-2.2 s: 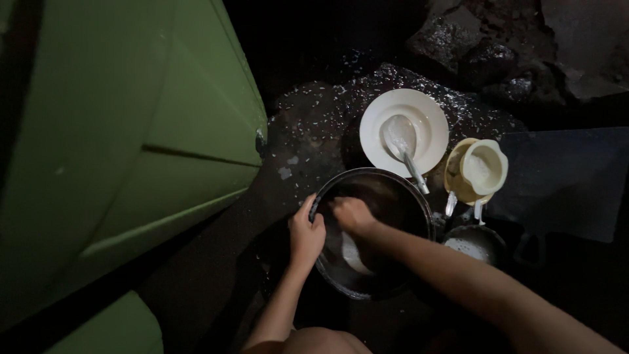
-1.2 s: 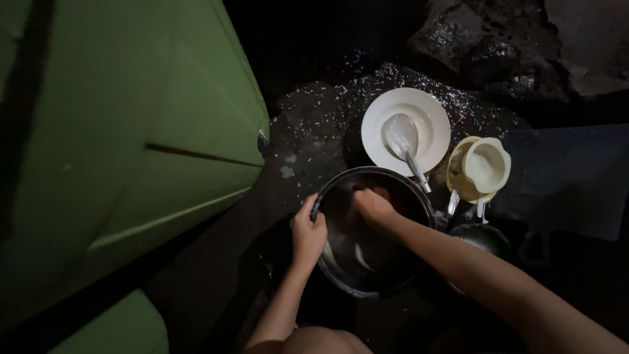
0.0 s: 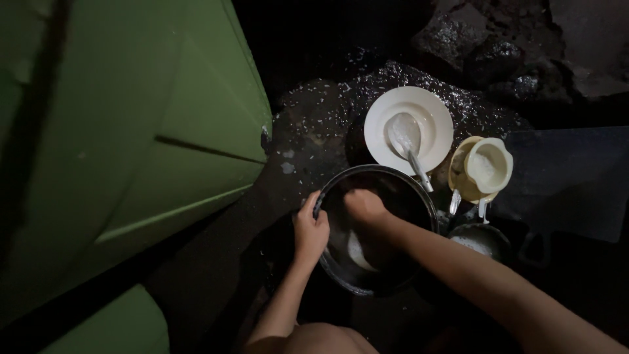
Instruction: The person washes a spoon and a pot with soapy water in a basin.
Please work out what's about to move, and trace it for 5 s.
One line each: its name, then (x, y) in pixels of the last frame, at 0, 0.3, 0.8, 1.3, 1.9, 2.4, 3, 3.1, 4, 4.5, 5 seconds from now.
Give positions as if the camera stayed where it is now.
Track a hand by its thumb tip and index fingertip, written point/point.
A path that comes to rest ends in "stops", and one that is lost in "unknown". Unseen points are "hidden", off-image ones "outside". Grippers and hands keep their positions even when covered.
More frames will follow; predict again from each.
right hand: (351, 210)/(354, 210) (350, 213)/(353, 211) (346, 214)/(349, 212) (360, 205)/(365, 207) (370, 211)/(372, 215) (352, 213)/(348, 218) (353, 212)/(354, 213) (352, 212)/(353, 211) (346, 204)/(348, 204) (377, 209)/(379, 208) (361, 198)/(361, 196)

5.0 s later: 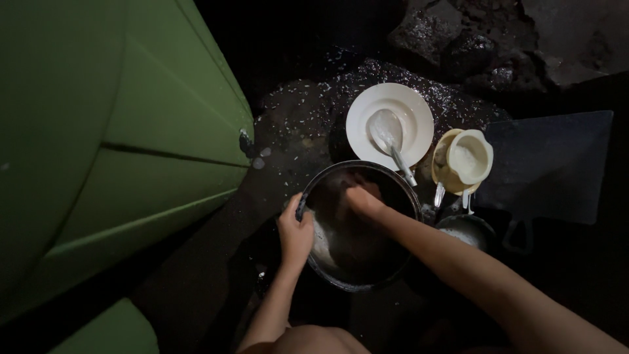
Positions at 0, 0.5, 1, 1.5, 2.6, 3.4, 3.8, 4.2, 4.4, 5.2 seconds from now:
right hand: (347, 196)/(347, 194) (342, 206)/(344, 203) (338, 211)/(336, 205) (323, 207)/(320, 201) (342, 201)/(343, 202) (342, 205)/(346, 203) (339, 206)/(342, 202) (339, 208)/(335, 196) (327, 213)/(326, 210) (341, 195)/(341, 191)

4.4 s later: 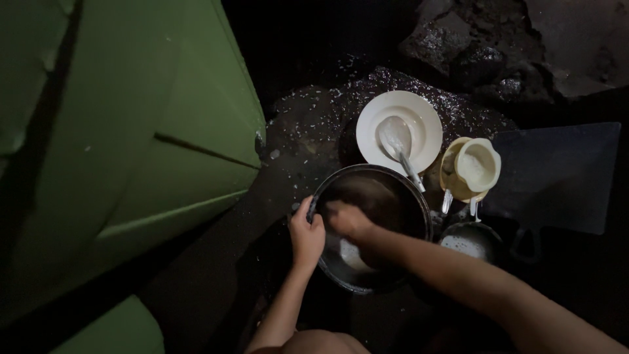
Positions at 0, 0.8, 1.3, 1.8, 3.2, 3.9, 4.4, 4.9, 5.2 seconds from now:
large black pot: (371, 229) (370, 231) (370, 231) (368, 231) (378, 230) (376, 228) (381, 232) (382, 236) (380, 237)
left hand: (316, 215)/(313, 197) (318, 215)/(313, 198) (316, 216)/(312, 199) (314, 214)/(309, 193) (330, 215)/(316, 187) (322, 219)/(322, 196) stops
right hand: (335, 219)/(335, 217) (349, 202)/(349, 199) (369, 220)/(368, 214) (336, 232)/(334, 227) (370, 207)/(372, 207) (347, 210)/(342, 206) (348, 217)/(340, 202) (362, 220)/(363, 217) (352, 212)/(349, 202)

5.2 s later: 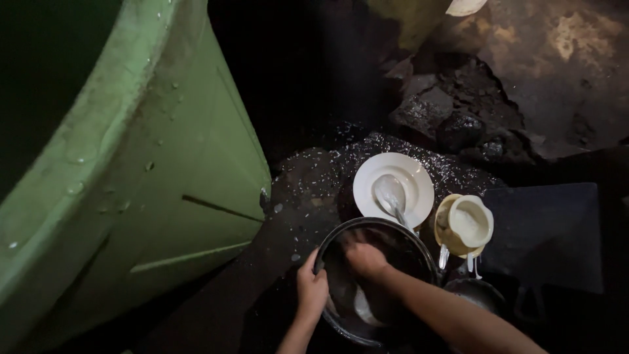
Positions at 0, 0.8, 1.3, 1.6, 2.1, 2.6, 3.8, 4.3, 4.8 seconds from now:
large black pot: (376, 282) (372, 282) (367, 280) (359, 278) (368, 280) (373, 283) (374, 281) (376, 284) (380, 280)
right hand: (349, 257)/(346, 247) (363, 298)/(366, 295) (339, 292)/(339, 289) (352, 268)/(356, 267) (352, 271)/(346, 253) (363, 265)/(353, 257) (355, 256)/(349, 249) (349, 260)/(347, 256) (347, 275)/(334, 262)

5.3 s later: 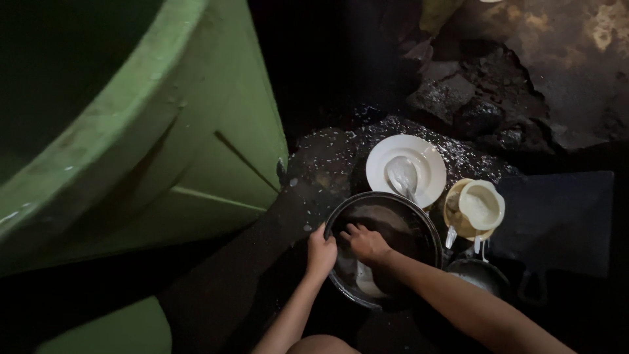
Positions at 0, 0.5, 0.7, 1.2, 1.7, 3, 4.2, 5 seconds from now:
large black pot: (383, 252) (383, 253) (381, 253) (381, 254) (380, 257) (380, 260) (369, 255) (347, 242)
left hand: (331, 237)/(335, 222) (330, 237)/(334, 223) (328, 239)/(333, 222) (331, 239)/(335, 223) (328, 242)/(331, 226) (330, 241)/(337, 227) (324, 240)/(326, 231) (305, 232)/(305, 217)
right hand: (355, 247)/(342, 233) (352, 246)/(341, 234) (351, 246)/(342, 235) (353, 252)/(342, 238) (350, 258)/(349, 251) (350, 254)/(352, 252) (351, 248)/(352, 246) (346, 247)/(345, 244)

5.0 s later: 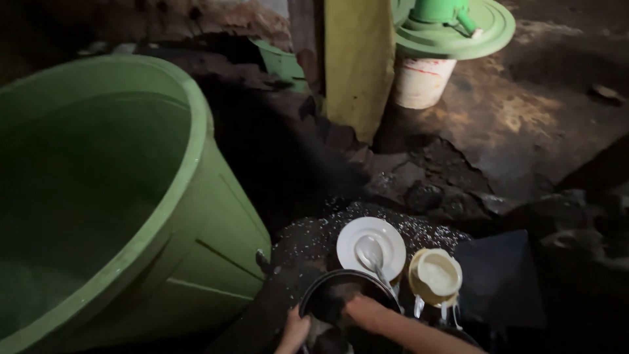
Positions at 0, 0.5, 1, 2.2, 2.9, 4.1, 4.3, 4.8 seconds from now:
large black pot: (351, 318) (345, 300) (354, 309) (357, 328) (361, 326) (366, 322) stops
left hand: (308, 312)/(307, 296) (311, 297)/(313, 296) (314, 302)/(314, 303) (314, 298)/(313, 301) (317, 299)/(316, 302) stops

